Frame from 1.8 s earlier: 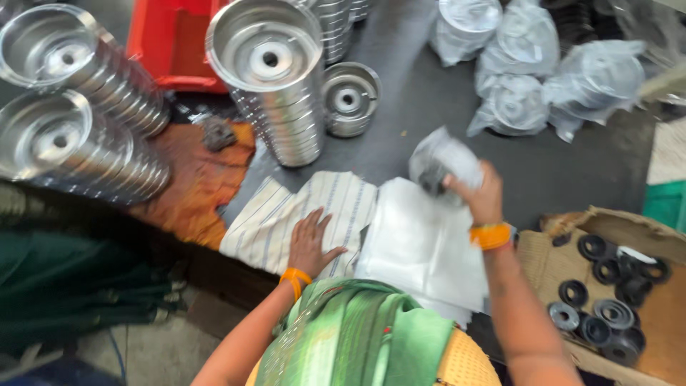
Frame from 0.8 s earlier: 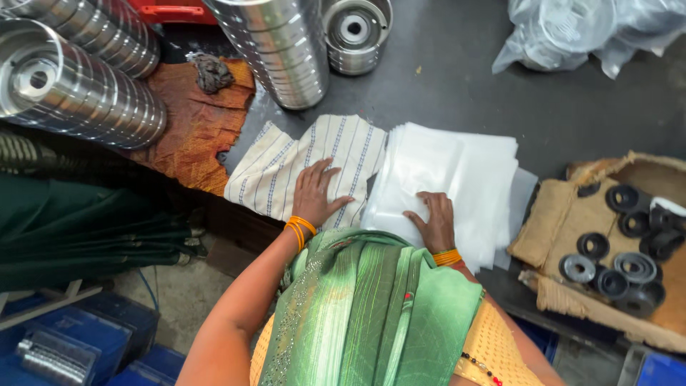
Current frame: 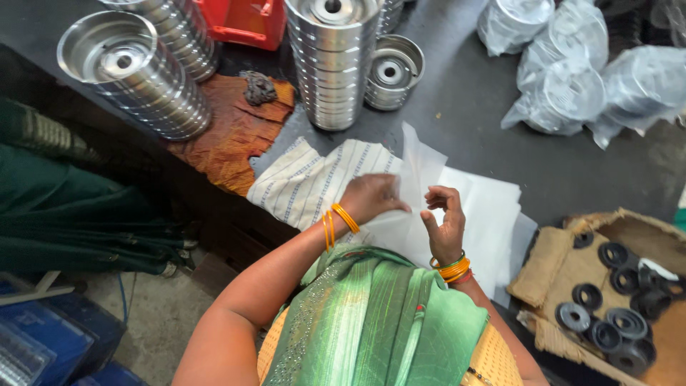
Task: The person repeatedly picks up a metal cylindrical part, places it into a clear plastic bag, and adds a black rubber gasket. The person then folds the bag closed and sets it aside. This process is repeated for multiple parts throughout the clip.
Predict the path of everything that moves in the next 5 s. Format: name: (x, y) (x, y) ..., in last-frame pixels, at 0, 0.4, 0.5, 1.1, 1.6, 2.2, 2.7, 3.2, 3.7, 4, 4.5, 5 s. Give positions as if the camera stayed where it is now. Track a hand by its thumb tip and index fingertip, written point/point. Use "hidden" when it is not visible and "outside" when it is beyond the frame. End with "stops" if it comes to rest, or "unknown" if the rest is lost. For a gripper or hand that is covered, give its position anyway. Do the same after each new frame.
round steel part: (392, 70) (392, 70) (392, 70) (511, 158) (426, 207) (407, 172) (396, 184) (394, 186) (375, 195) (364, 201) (370, 193) (380, 191)
clear plastic bag: (413, 182) (351, 172) (328, 165) (391, 172) (414, 170) (420, 164) (393, 186) (392, 186) (375, 196) (364, 201) (374, 188) (386, 184)
black rubber gasket: (613, 255) (613, 255) (613, 255) (613, 255) (613, 255) (613, 255) (613, 255) (613, 255) (605, 264) (636, 221) (371, 188) hidden
left hand: (407, 207)/(396, 196) (314, 166)/(315, 154) (294, 165)/(297, 150) (408, 179)/(413, 165) (443, 210)/(453, 197) (393, 114)/(398, 121) (380, 212)/(382, 201) (376, 220)/(385, 216) (347, 179)/(357, 178) (333, 197)/(334, 183) (371, 204)/(366, 174) (352, 195)/(348, 177)
right hand: (416, 206)/(425, 196) (394, 139)/(396, 131) (383, 120)/(389, 98) (530, 178)/(538, 150) (453, 216)/(440, 207) (434, 186)/(437, 183) (388, 187)/(389, 185) (578, 207)/(595, 198) (570, 250)/(590, 236) (596, 215)/(625, 223) (371, 204)/(374, 174) (341, 189)/(341, 167)

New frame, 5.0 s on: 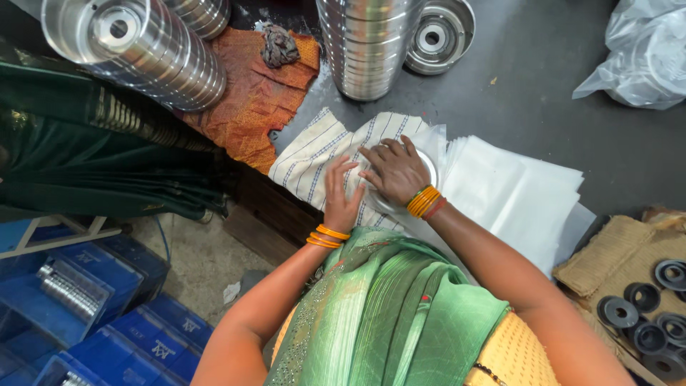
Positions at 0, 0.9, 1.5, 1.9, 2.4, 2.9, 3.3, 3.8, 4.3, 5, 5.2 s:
round steel part: (405, 178) (400, 177) (404, 189) (545, 118) (674, 44) stops
round steel part: (437, 35) (437, 35) (437, 35) (437, 35) (437, 35) (437, 35) (437, 35) (437, 35) (424, 42) (547, 198) (515, 185)
clear plastic bag: (413, 169) (409, 166) (404, 189) (551, 110) (669, 46) stops
clear plastic bag: hidden hidden hidden (487, 209) (487, 209) (487, 209) (469, 194) (439, 169) (357, 140) (482, 128) (503, 146)
black rubber gasket: hidden hidden (406, 204) (531, 134) hidden hidden hidden hidden hidden hidden hidden
left hand: (374, 183)/(370, 163) (430, 143)/(426, 131) (378, 205)/(373, 166) (380, 203)/(375, 172) (382, 204)/(378, 178) (389, 179)/(387, 171) (423, 182)/(420, 170) (419, 159)/(403, 153) (316, 153)/(333, 125) (475, 129)/(496, 96) (486, 147)/(513, 118)
right hand: (363, 173)/(364, 148) (376, 162)/(374, 150) (403, 182)/(417, 161) (540, 139)/(568, 126) (605, 95)/(638, 81) (462, 205)/(470, 203) (475, 196)/(479, 197) (460, 157)/(465, 154) (422, 80)/(422, 66) (560, 216)/(582, 194) (523, 199)/(536, 186)

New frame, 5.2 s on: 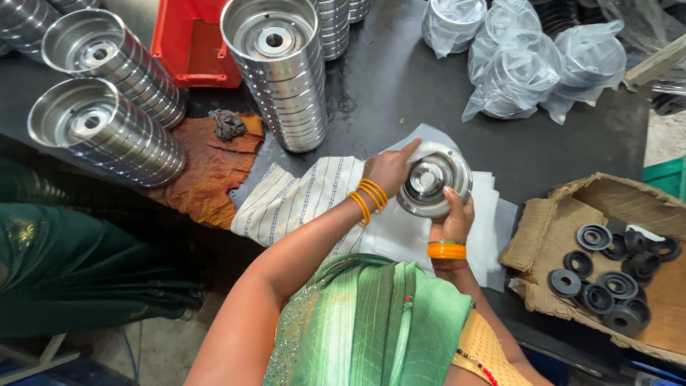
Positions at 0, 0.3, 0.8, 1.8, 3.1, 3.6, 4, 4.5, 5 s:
round steel part: (433, 179) (400, 163) (383, 162) (381, 155) (358, 179) (363, 163) (367, 151) (372, 175) (373, 160)
clear plastic bag: (420, 155) (383, 138) (403, 154) (383, 153) (363, 173) (375, 149) (376, 141) (373, 175) (373, 160)
black rubber gasket: hidden hidden hidden hidden (365, 176) (369, 178) (372, 180) (376, 182) (375, 186)
left hand: (408, 159)/(420, 133) (424, 183)/(445, 155) (385, 124)/(387, 111) (363, 189)/(372, 182) (366, 188)/(357, 166) (390, 169)/(396, 162) (394, 177)/(392, 175) (367, 207)/(341, 167) (358, 207)/(340, 172)
right hand: (444, 191)/(453, 179) (429, 182)/(424, 174) (414, 178)/(412, 176) (550, 207)/(555, 205) (361, 162)/(356, 155) (350, 179)/(347, 170) (348, 181)/(347, 172) (382, 154)/(388, 147) (383, 172)/(390, 153)

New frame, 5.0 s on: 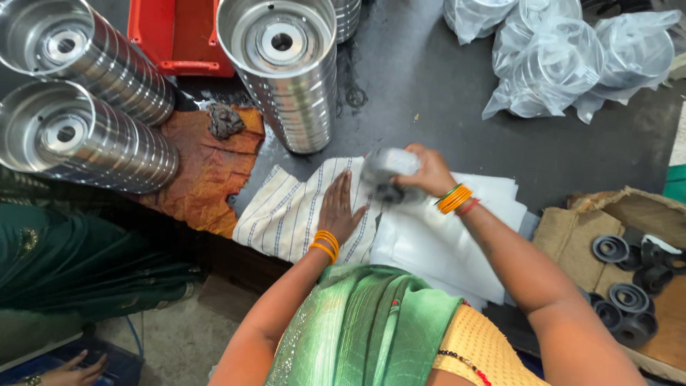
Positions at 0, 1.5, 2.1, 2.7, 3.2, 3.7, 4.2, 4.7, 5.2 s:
round steel part: (390, 176) (471, 55) stops
round steel part: (278, 34) (278, 34) (289, 33) (425, 192) (411, 159) (407, 152) (401, 165) (402, 154) (377, 159)
clear plastic bag: (390, 176) (471, 55) stops
clear plastic bag: (450, 231) (428, 188) (359, 181) (387, 158) (414, 148) (411, 147) (401, 161) (409, 153) (381, 156)
gray-black rubber gasket: (572, 297) (572, 297) (572, 297) (572, 297) (572, 297) (572, 297) (572, 297) (568, 290) (611, 238)
left hand: (368, 209)/(350, 173) (396, 186)/(370, 160) (364, 158)/(346, 154) (399, 152)/(402, 140) (453, 227)/(465, 220) (367, 132)/(371, 135) (376, 203)/(392, 186) (393, 177)/(397, 171) (339, 148)/(339, 140)
right hand: (397, 177)/(405, 156) (435, 214)/(441, 214) (317, 100)/(305, 61) (429, 203)/(446, 187) (450, 196)/(437, 180) (445, 147)/(445, 142) (395, 187)/(386, 168) (552, 292)/(580, 282) (616, 231)/(619, 227)

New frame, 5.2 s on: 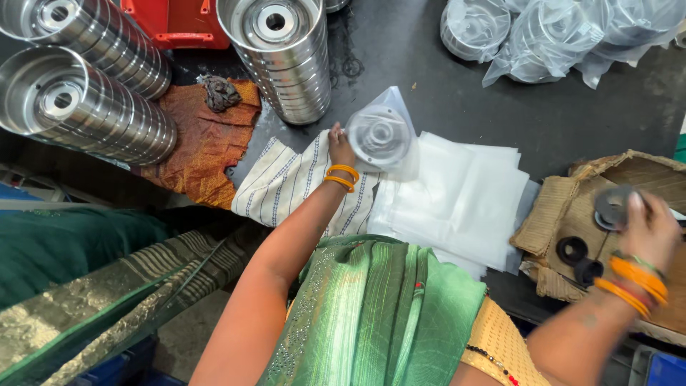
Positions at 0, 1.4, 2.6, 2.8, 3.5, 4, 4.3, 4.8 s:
round steel part: (379, 137) (387, 100) (460, 10) outside (491, 1) stops
round steel part: (271, 16) (271, 16) (271, 16) (271, 16) (271, 16) (271, 16) (271, 16) outside
clear plastic bag: (384, 134) (390, 69) (465, 12) outside (490, 4) stops
clear plastic bag: hidden hidden (451, 192) (451, 192) (452, 191) (433, 125) (389, 83) (389, 102)
gray-black rubber gasket: (615, 206) hidden (446, 39) hidden hidden hidden hidden hidden
left hand: (342, 127)/(341, 119) (411, 145)/(404, 148) (380, 162)/(360, 126) (378, 161)/(359, 127) (380, 156)/(371, 132) (427, 165)/(414, 148) (378, 99)/(358, 81) (384, 99)/(377, 77)
right hand: (620, 201)/(623, 198) (353, 148)/(347, 119) (457, 48)/(476, 22) (477, 32)/(485, 6) (442, 191)/(444, 190) (428, 153)/(433, 147) (397, 62)/(403, 27) (309, 60)/(297, 32)

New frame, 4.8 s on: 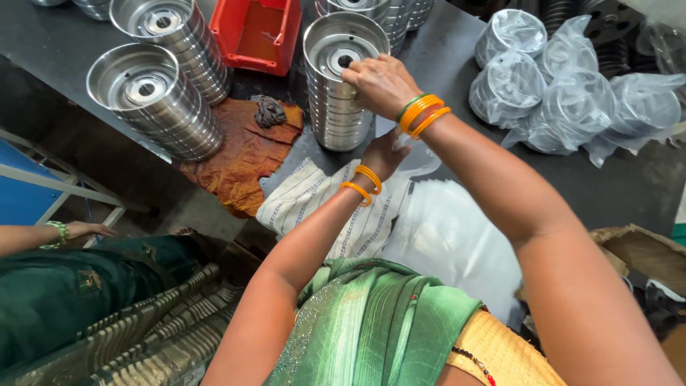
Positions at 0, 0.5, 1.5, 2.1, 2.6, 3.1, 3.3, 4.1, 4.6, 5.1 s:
round steel part: (345, 51) (468, 160) (428, 168) (407, 177) (407, 173) (402, 158) (401, 158) (402, 164) (405, 168) (403, 177)
clear plastic bag: (413, 150) (412, 142) (447, 158) (405, 173) (405, 172) (406, 156) (405, 156) (416, 148) (416, 153) (413, 161)
black rubber gasket: (571, 314) (571, 314) (571, 314) (571, 314) (571, 314) (624, 270) (488, 178) hidden hidden hidden
left hand: (409, 147)/(405, 127) (419, 143)/(420, 140) (432, 118)/(438, 121) (389, 197)/(396, 183) (401, 197)/(398, 198) (372, 146)/(372, 142) (372, 149)/(371, 130) (401, 173)/(392, 150) (410, 160)/(401, 150) (406, 158)/(395, 154)
right hand: (355, 103)/(350, 80) (477, 177)/(494, 159) (445, 169)/(440, 167) (399, 182)/(397, 175) (566, 270)/(591, 280) (593, 263)/(618, 251) (476, 187)/(494, 172) (379, 139)/(381, 126) (382, 168)/(375, 156) (380, 166)/(371, 148)

